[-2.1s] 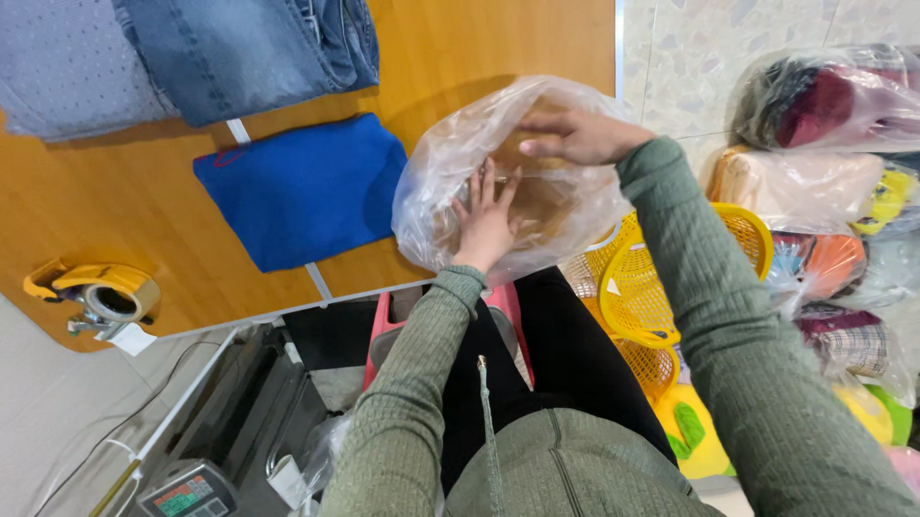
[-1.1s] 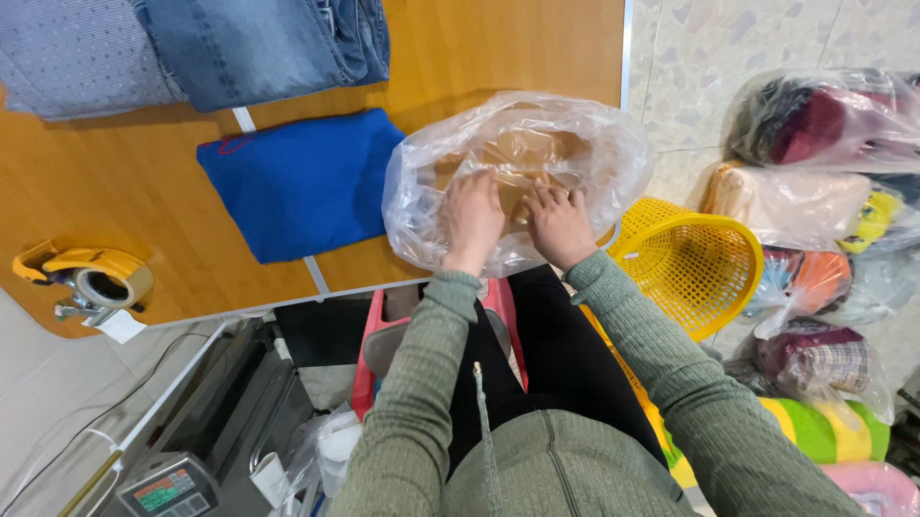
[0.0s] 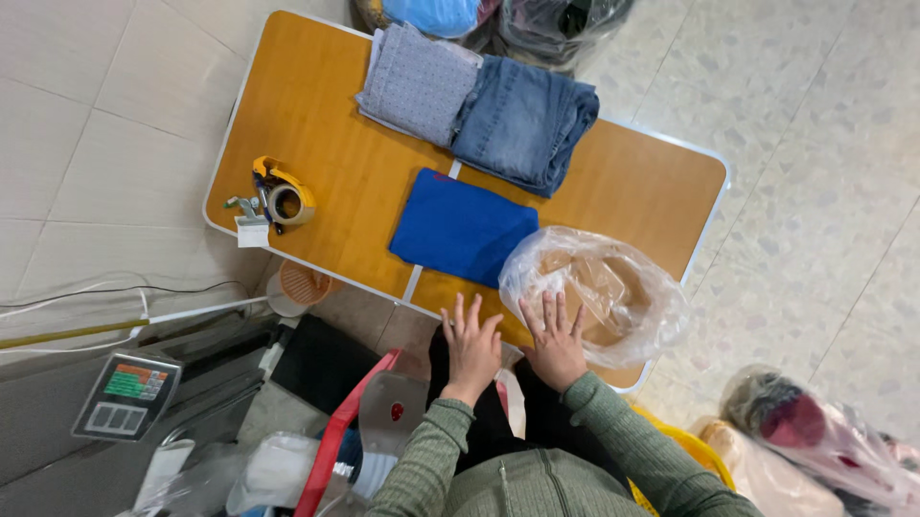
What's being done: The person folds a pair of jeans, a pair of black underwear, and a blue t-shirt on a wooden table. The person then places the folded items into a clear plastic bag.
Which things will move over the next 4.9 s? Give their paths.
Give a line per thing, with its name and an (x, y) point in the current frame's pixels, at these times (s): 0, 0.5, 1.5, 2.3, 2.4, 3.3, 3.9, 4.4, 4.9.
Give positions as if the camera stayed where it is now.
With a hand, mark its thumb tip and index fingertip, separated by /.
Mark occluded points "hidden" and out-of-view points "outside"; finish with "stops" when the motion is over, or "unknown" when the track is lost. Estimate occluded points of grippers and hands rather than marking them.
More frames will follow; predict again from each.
folded blue t-shirt: (460, 227) (473, 230) (452, 259) (430, 261) (427, 254) (532, 306) (518, 304) (521, 289) (524, 292)
clear plastic bag: (592, 296) (586, 278) (586, 278) (586, 278) (586, 278) (586, 278) (586, 278) (586, 278) (602, 266)
left hand: (499, 335)/(498, 318) (423, 246)/(411, 221) (380, 205)/(361, 195) (390, 206)/(372, 212) (391, 199)/(370, 199) (558, 253)/(547, 238) (555, 259)/(548, 238) (613, 322)/(631, 283) (612, 308)/(630, 284)
right hand: (521, 350)/(523, 300) (463, 258)/(469, 214) (465, 216)/(502, 200) (473, 210)/(483, 227) (471, 205)/(477, 221) (632, 300)/(623, 309) (605, 320)/(606, 340) (628, 289)/(631, 301) (651, 277)/(650, 283)

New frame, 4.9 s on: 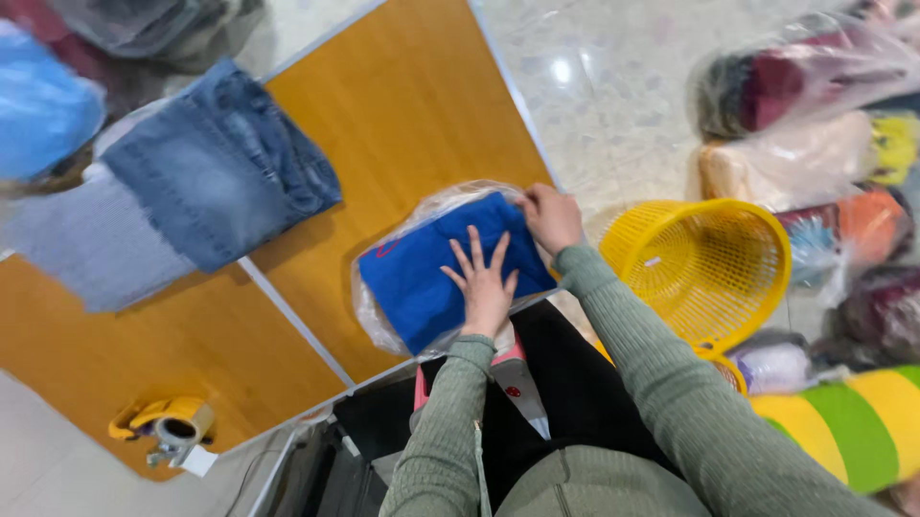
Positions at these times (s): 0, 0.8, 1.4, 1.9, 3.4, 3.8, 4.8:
folded blue t-shirt: (451, 270) (446, 275) (443, 274) (444, 275) (421, 301) (412, 301) (424, 294)
clear plastic bag: (454, 266) (455, 269) (442, 273) (426, 287) (446, 286) (362, 337) (408, 311)
left hand: (514, 275)/(502, 235) (505, 262)/(498, 220) (516, 278)/(496, 218) (501, 253)/(493, 216) (347, 298)/(345, 299) (292, 325)/(296, 322) (424, 343)/(427, 285)
right hand: (514, 200)/(523, 201) (543, 246)/(552, 244) (507, 199)/(529, 180) (501, 239)/(533, 178) (398, 328)/(363, 298) (392, 338)/(352, 307) (499, 354)/(504, 357)

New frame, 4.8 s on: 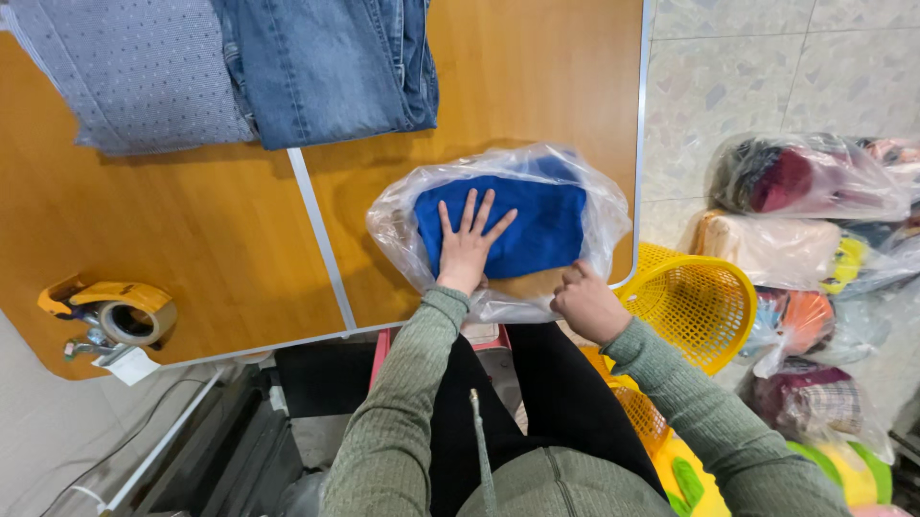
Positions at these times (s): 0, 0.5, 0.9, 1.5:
left hand: (479, 275)/(511, 217) (468, 246)/(502, 206) (463, 246)/(499, 208) (522, 256)/(552, 209)
right hand: (564, 308)/(566, 313) (497, 311)/(492, 304) (507, 330)/(498, 322) (544, 326)/(537, 319)

